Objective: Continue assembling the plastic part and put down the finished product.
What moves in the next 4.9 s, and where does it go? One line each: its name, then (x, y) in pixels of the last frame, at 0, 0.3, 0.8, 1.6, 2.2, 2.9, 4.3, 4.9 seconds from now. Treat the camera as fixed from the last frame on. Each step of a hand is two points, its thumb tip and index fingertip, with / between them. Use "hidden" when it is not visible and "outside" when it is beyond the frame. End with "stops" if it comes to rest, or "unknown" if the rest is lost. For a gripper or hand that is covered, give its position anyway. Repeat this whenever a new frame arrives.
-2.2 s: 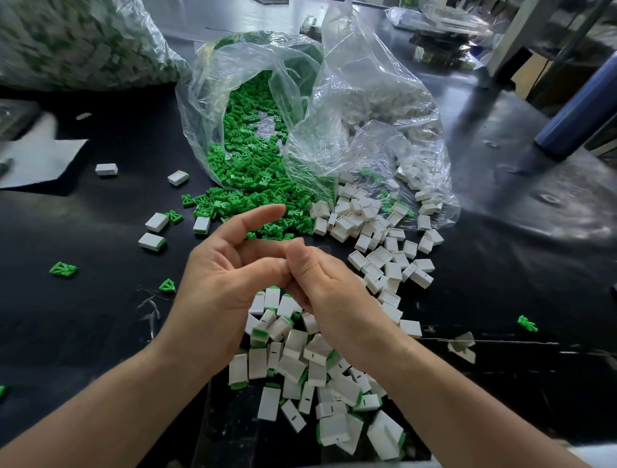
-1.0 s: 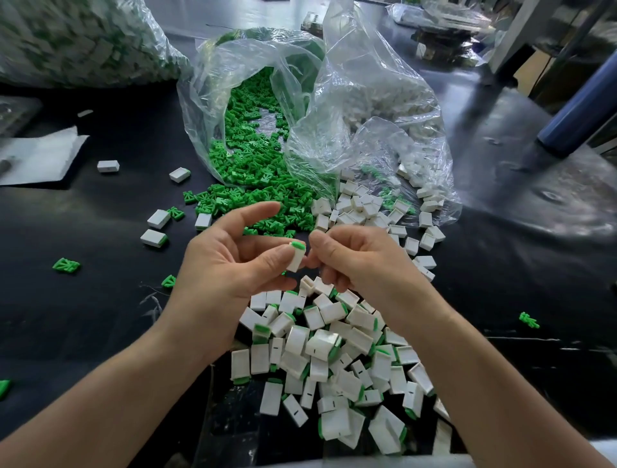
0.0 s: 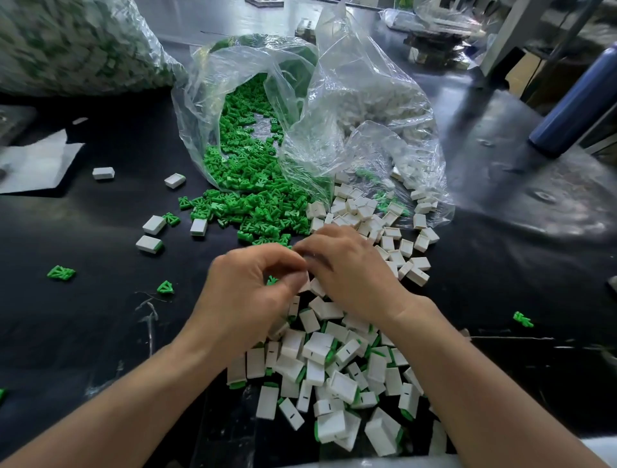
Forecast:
white plastic shell: (304, 245) (283, 255) (292, 255) (291, 259) (290, 261) (292, 266) (293, 263) (289, 258)
left hand: (304, 273)/(313, 264) (279, 248)/(290, 237) (294, 267)/(295, 249) (303, 270)/(302, 239) (303, 271)/(300, 237) (301, 275)/(299, 241) (300, 280)/(301, 223) (303, 266)/(297, 208)
right hand: (300, 248)/(288, 240) (293, 258)/(287, 252) (305, 255)/(301, 253) (302, 248)/(296, 240) (298, 255)/(293, 254) (295, 257)/(304, 280) (315, 227)/(300, 278) (302, 235)/(278, 276)

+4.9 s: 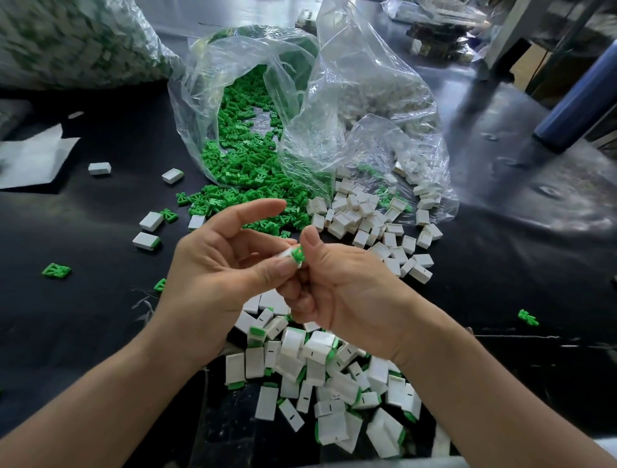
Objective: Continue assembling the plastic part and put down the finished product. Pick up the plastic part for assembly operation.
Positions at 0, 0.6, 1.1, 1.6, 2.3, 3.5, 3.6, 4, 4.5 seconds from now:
white plastic shell: (288, 256) (295, 258) (292, 267) (292, 270) hidden (301, 275) (329, 291) hidden hidden
green plastic insert: (298, 254) (301, 254) (290, 259) (290, 262) hidden (305, 262) (319, 279) hidden hidden
left hand: (303, 264)/(297, 204) (313, 275)/(296, 201) (288, 264)/(300, 216) (292, 264)/(300, 213) (293, 265)/(290, 204) (306, 271)/(303, 231) (326, 294)/(323, 245) (277, 233)/(297, 248) (286, 245)/(291, 235)
right hand: (302, 232)/(277, 274) (298, 233)/(248, 271) (291, 239)/(283, 281) (290, 234)/(286, 288) (278, 235)/(256, 254) (359, 192)/(348, 232) (365, 192)/(358, 227) (346, 233)/(349, 235) (332, 231)/(332, 214)

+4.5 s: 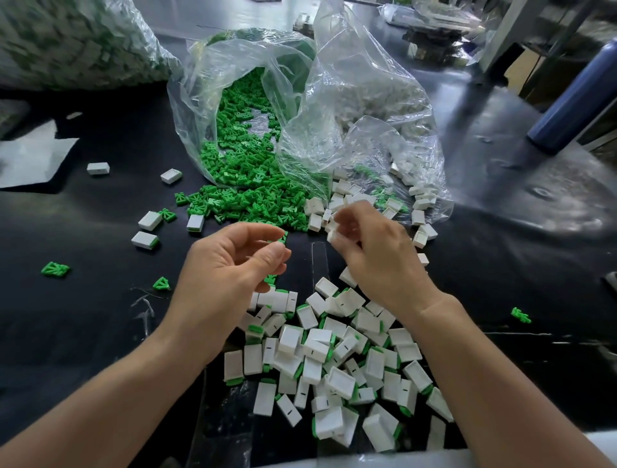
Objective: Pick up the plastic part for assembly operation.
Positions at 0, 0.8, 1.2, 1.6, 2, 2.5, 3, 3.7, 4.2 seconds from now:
white plastic shell: (333, 233) (274, 257) (275, 256) (283, 258) (282, 257) (287, 261) (286, 257) (286, 269) (288, 253)
green plastic insert: hidden (280, 236) (297, 250) (312, 257) (301, 246) (300, 256) (293, 253) (294, 270) (302, 249)
left hand: (284, 244)/(289, 234) (284, 258)/(279, 223) (285, 256)/(280, 224) (294, 262)/(287, 232) (290, 264)/(287, 232) (298, 268)/(291, 234) (297, 264)/(288, 227) (299, 278)/(298, 231) (296, 263)/(294, 217)
right hand: (329, 230)/(329, 214) (293, 238)/(282, 211) (284, 250)/(275, 221) (309, 237)/(292, 229) (303, 235)/(299, 220) (301, 243)/(293, 231) (291, 245)/(294, 263) (292, 266)/(304, 279) (307, 227)/(295, 273)

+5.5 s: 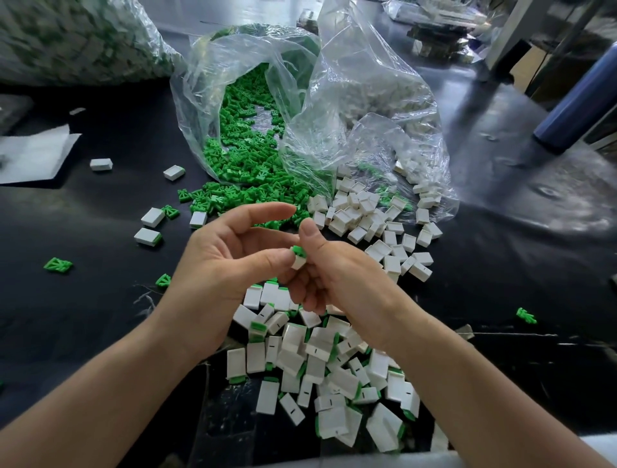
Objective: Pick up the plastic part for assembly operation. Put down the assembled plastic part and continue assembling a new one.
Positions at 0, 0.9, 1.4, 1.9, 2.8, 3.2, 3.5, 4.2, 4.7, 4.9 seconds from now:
white plastic shell: hidden hidden hidden hidden hidden (337, 220) (325, 227) (287, 249) (271, 229) (275, 229)
left hand: (293, 258)/(298, 211) (293, 262)/(293, 212) (297, 258)/(289, 205) (296, 260)/(287, 206) (325, 283)/(321, 231) (280, 234)/(281, 218) (269, 228)/(271, 209) (300, 251)/(289, 206) (277, 233)/(260, 197) (281, 238)/(266, 201)
right hand: (299, 218)/(277, 286) (282, 235)/(267, 264) (283, 235)/(269, 250) (283, 236)/(269, 251) (336, 206)/(335, 246) (331, 218)/(323, 196) (317, 236)/(307, 192) (286, 237)/(290, 239) (282, 267)/(254, 257) (284, 269)/(267, 263)

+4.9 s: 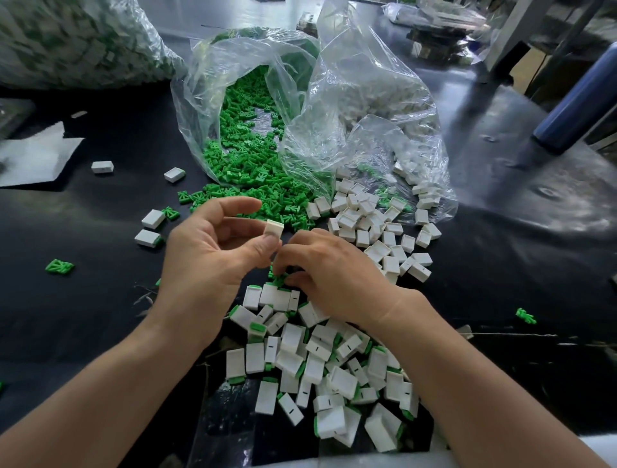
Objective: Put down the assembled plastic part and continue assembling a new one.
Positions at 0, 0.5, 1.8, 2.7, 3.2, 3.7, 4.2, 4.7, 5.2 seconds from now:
white plastic shell: (274, 230) (273, 232) (291, 251) (293, 267) (291, 278) (290, 255) (286, 251) (289, 264) (295, 256)
green plastic insert: (277, 277) (281, 280) (302, 245) (300, 263) (298, 278) (301, 254) (292, 247) (297, 250) (303, 253)
left hand: (279, 238)/(265, 202) (277, 241)/(268, 207) (299, 258)/(296, 238) (302, 274)/(300, 237) (308, 293)/(308, 232) (296, 262)/(285, 211) (295, 258)/(280, 206) (304, 278)/(296, 209) (307, 269)/(296, 208)
right hand: (283, 270)/(266, 264) (286, 271)/(257, 267) (297, 245)/(300, 233) (298, 255)/(307, 276) (298, 271)/(310, 283) (297, 243)/(305, 271) (291, 234)/(299, 269) (291, 252)/(304, 275) (304, 217)/(278, 283)

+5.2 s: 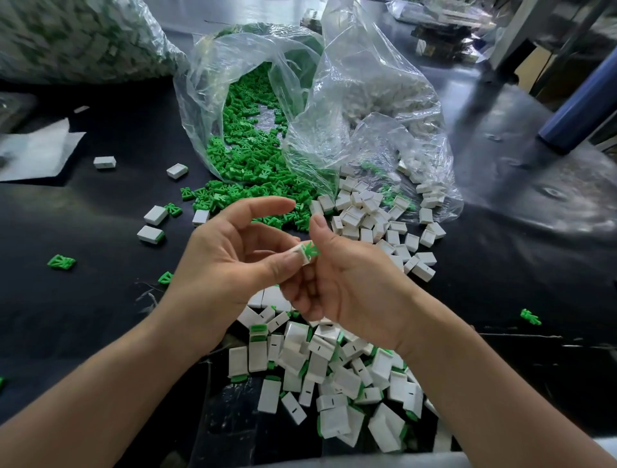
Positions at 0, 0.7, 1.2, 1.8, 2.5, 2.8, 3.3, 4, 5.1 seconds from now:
white plastic shell: (300, 254) (295, 252) (294, 263) (293, 267) hidden hidden hidden hidden (294, 264)
green plastic insert: (310, 251) (304, 250) (292, 253) hidden hidden hidden hidden hidden (296, 255)
left hand: (312, 267)/(301, 206) (309, 262)/(297, 193) (288, 259)/(297, 209) (294, 262)/(300, 211) (295, 260)/(293, 204) (297, 258)/(289, 201) (295, 258)/(288, 203) (297, 260)/(286, 203) (304, 270)/(292, 207)
right hand: (310, 215)/(282, 281) (303, 213)/(248, 281) (281, 236)/(277, 282) (281, 244)/(282, 282) (288, 231)/(269, 258) (286, 228)/(273, 264) (286, 230)/(275, 262) (286, 229)/(273, 258) (289, 249)/(299, 262)

